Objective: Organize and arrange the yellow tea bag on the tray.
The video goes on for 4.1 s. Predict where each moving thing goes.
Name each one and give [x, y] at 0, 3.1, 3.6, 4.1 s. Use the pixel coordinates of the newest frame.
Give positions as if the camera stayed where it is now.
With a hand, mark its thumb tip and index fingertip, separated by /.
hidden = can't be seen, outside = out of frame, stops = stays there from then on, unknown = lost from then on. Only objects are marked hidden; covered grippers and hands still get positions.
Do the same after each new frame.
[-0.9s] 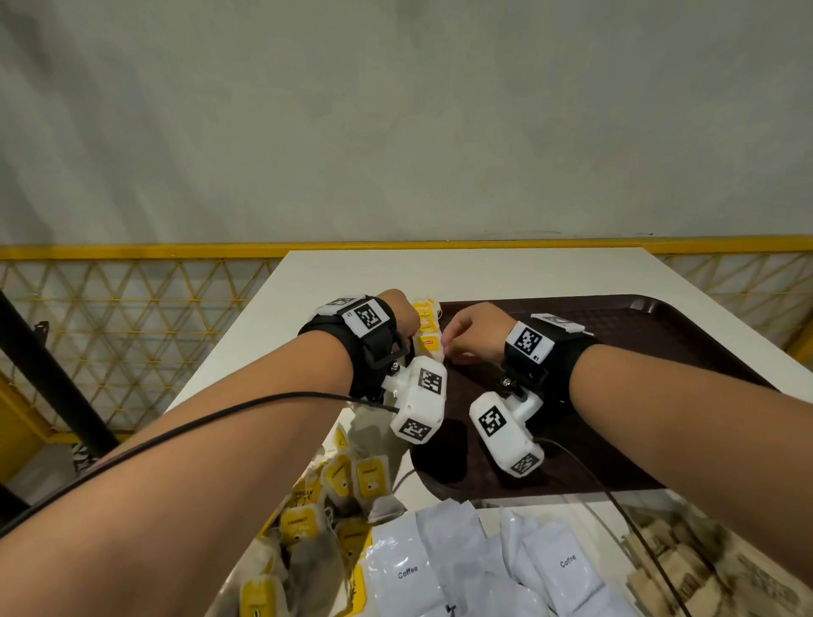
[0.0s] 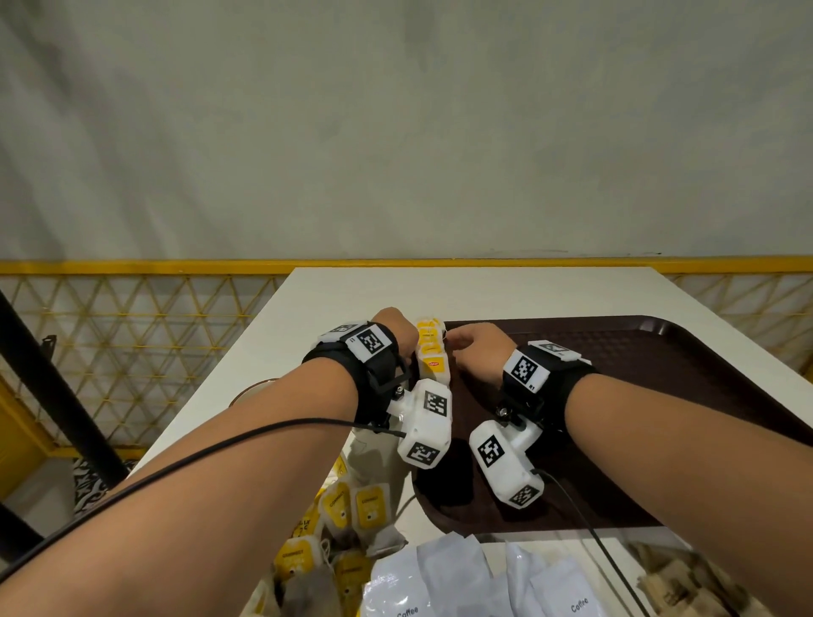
left hand: [417, 347]/[410, 350] [411, 331]/[408, 329] [415, 331]/[412, 329] [420, 336]/[411, 344]
right hand: [463, 356]/[441, 338] [450, 363]/[432, 332] [440, 367]/[439, 326] [454, 358]/[452, 330]

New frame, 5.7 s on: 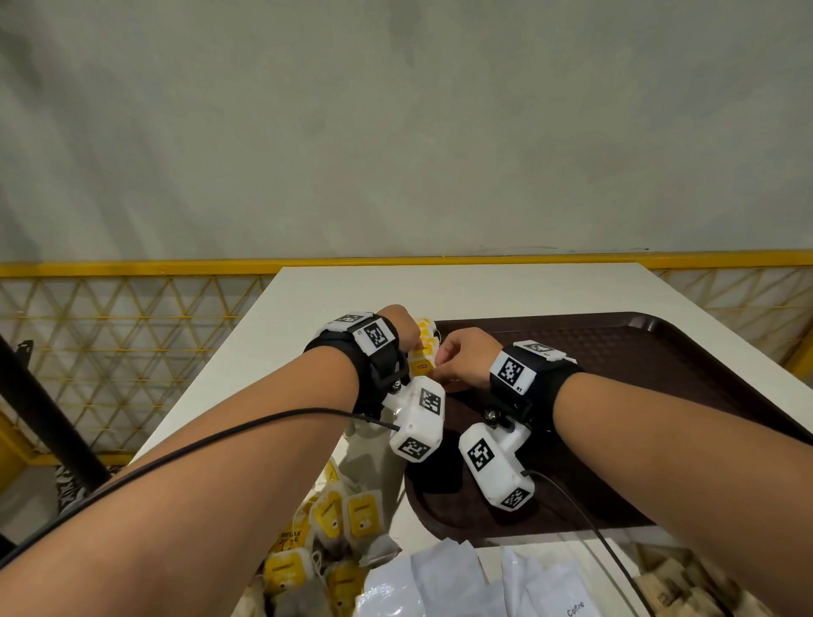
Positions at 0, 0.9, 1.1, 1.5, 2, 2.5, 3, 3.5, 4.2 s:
yellow-tagged tea bag: [328, 516] [328, 516] [328, 516] [328, 516] [328, 516] [328, 516] [328, 516] [328, 516] [349, 465]
yellow-tagged tea bag: [363, 515] [363, 515] [363, 515] [363, 515] [363, 515] [363, 515] [363, 515] [363, 515] [404, 481]
left hand: [409, 349]/[402, 342] [416, 343]/[406, 333] [416, 339]/[405, 335] [409, 342]/[410, 343] [405, 332]/[407, 334] [409, 326]/[402, 324] [417, 323]/[431, 322] [317, 483]/[340, 468] [338, 460]/[328, 462]
right hand: [430, 377]/[440, 369] [445, 382]/[431, 383] [450, 393]/[426, 390] [456, 360]/[434, 355] [433, 358]/[419, 339] [422, 369]/[425, 325] [446, 364]/[429, 354] [361, 522]/[325, 447] [401, 473]/[405, 465]

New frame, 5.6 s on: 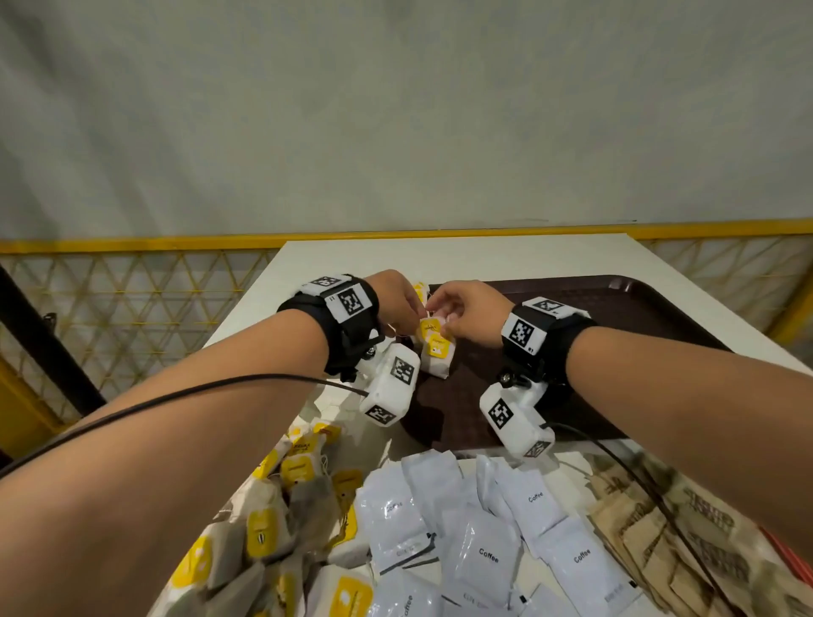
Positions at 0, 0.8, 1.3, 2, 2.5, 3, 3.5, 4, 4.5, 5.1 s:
yellow-tagged tea bag: [438, 354] [428, 351] [425, 349] [422, 347] stops
right hand: [446, 331]/[429, 312] [433, 342]/[436, 320] [435, 352]/[442, 330] [439, 337]/[429, 332] [429, 359]/[436, 348] [434, 344]/[438, 333] [427, 348]/[435, 339] [428, 342]/[428, 331] [420, 364]/[430, 344] [430, 339]/[428, 330]

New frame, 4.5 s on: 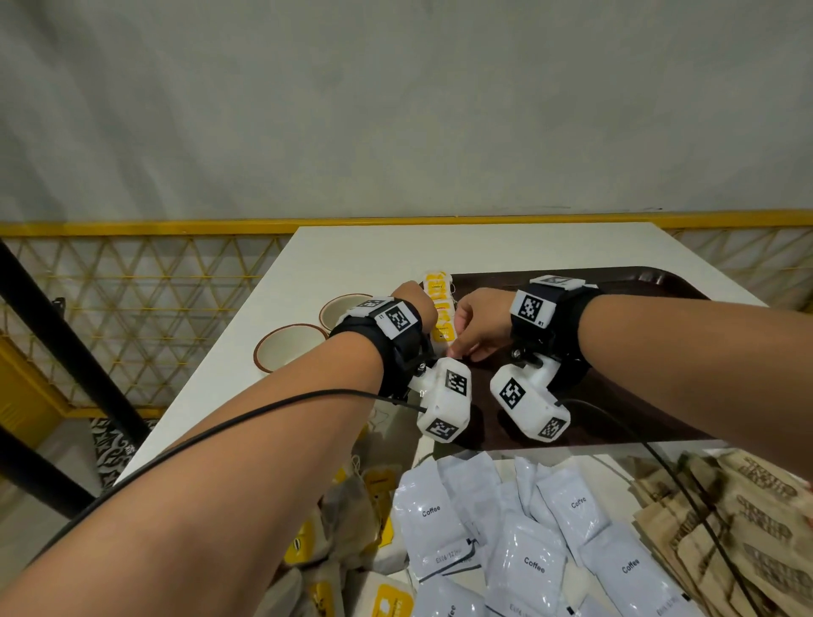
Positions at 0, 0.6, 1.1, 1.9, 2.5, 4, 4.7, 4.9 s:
yellow-tagged tea bag: [445, 338] [447, 340] [444, 345] [437, 356] stops
yellow-tagged tea bag: hidden hidden hidden [290, 439] [312, 419] [326, 395] [341, 374] [351, 384]
yellow-tagged tea bag: hidden hidden hidden [340, 439] [357, 421] [354, 396] [371, 393] [386, 397]
yellow-tagged tea bag: hidden hidden hidden hidden [397, 417] [403, 430] [420, 435] [420, 435]
left hand: [424, 313]/[425, 310] [424, 319]/[427, 316] [376, 370]/[385, 372] [304, 415]/[298, 419] [328, 405]/[324, 424] [341, 387]/[336, 390] [347, 374]/[350, 370] [339, 377]/[346, 369]
right hand: [448, 358]/[459, 338] [457, 332]/[456, 323] [404, 397]/[396, 387] [335, 466]/[333, 435] [374, 412]/[368, 397] [367, 441]/[372, 395] [364, 382]/[345, 349] [373, 380]/[369, 355]

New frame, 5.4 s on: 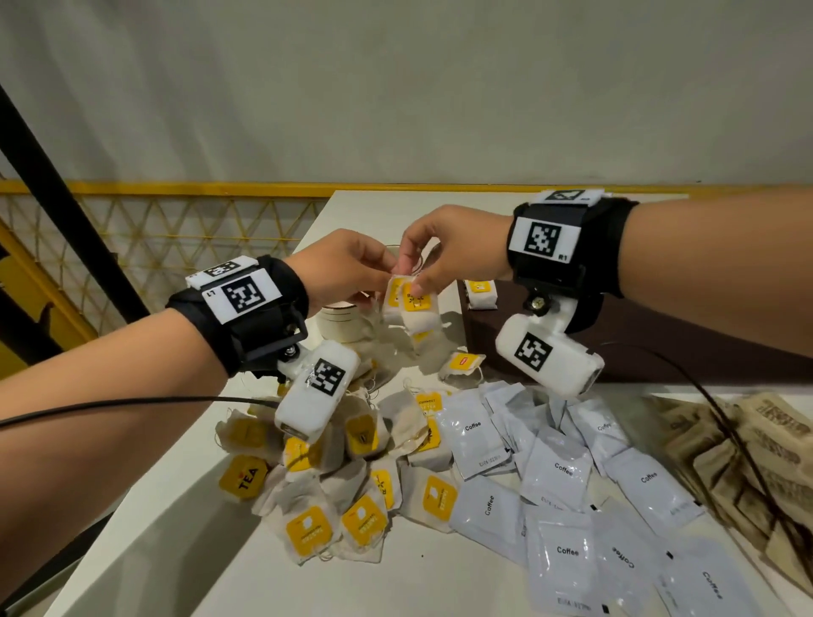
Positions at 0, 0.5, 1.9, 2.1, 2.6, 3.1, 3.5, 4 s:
yellow-tagged tea bag: [398, 298] [403, 287] [395, 303] [401, 305] [475, 282] [483, 289] stops
yellow-tagged tea bag: [418, 307] [424, 304] [410, 298] [416, 300] [484, 276] [490, 293] [495, 306] [491, 304]
yellow-tagged tea bag: [462, 365] [462, 365] [462, 365] [460, 367] [525, 286] [501, 316] [495, 329] [495, 329]
left hand: [403, 285]/[405, 284] [421, 302]/[415, 285] [403, 299]/[401, 287] [410, 301]/[410, 289] [474, 272]/[473, 263] [479, 307]/[494, 294] [472, 295]/[481, 292] [477, 290]/[481, 279]
right hand: [406, 294]/[400, 277] [416, 286]/[421, 268] [442, 328]/[454, 317] [453, 373]/[461, 342] [523, 271]/[511, 273] [498, 312]/[486, 304] [522, 306]/[522, 303] [513, 313]/[508, 303]

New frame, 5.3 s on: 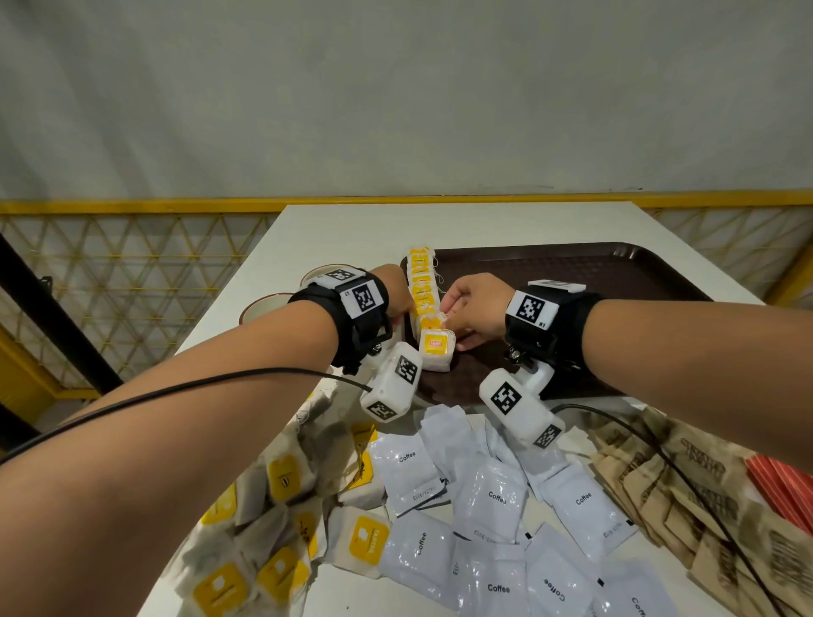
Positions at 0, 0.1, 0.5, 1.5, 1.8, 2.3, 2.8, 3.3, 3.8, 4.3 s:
left hand: [408, 306]/[407, 310] [409, 305]/[407, 311] [413, 301]/[412, 303] [419, 314]/[413, 313] [418, 307]/[409, 307] [419, 316]/[410, 314] [421, 318]/[417, 318] [420, 316]/[417, 316] stops
right hand: [440, 331]/[441, 315] [441, 333]/[442, 314] [440, 330]/[442, 314] [435, 331]/[444, 324] [438, 347]/[451, 333] [450, 344]/[453, 329] [450, 349]/[454, 332] [446, 346]/[452, 331] [449, 339]/[451, 326] [442, 348]/[449, 338]

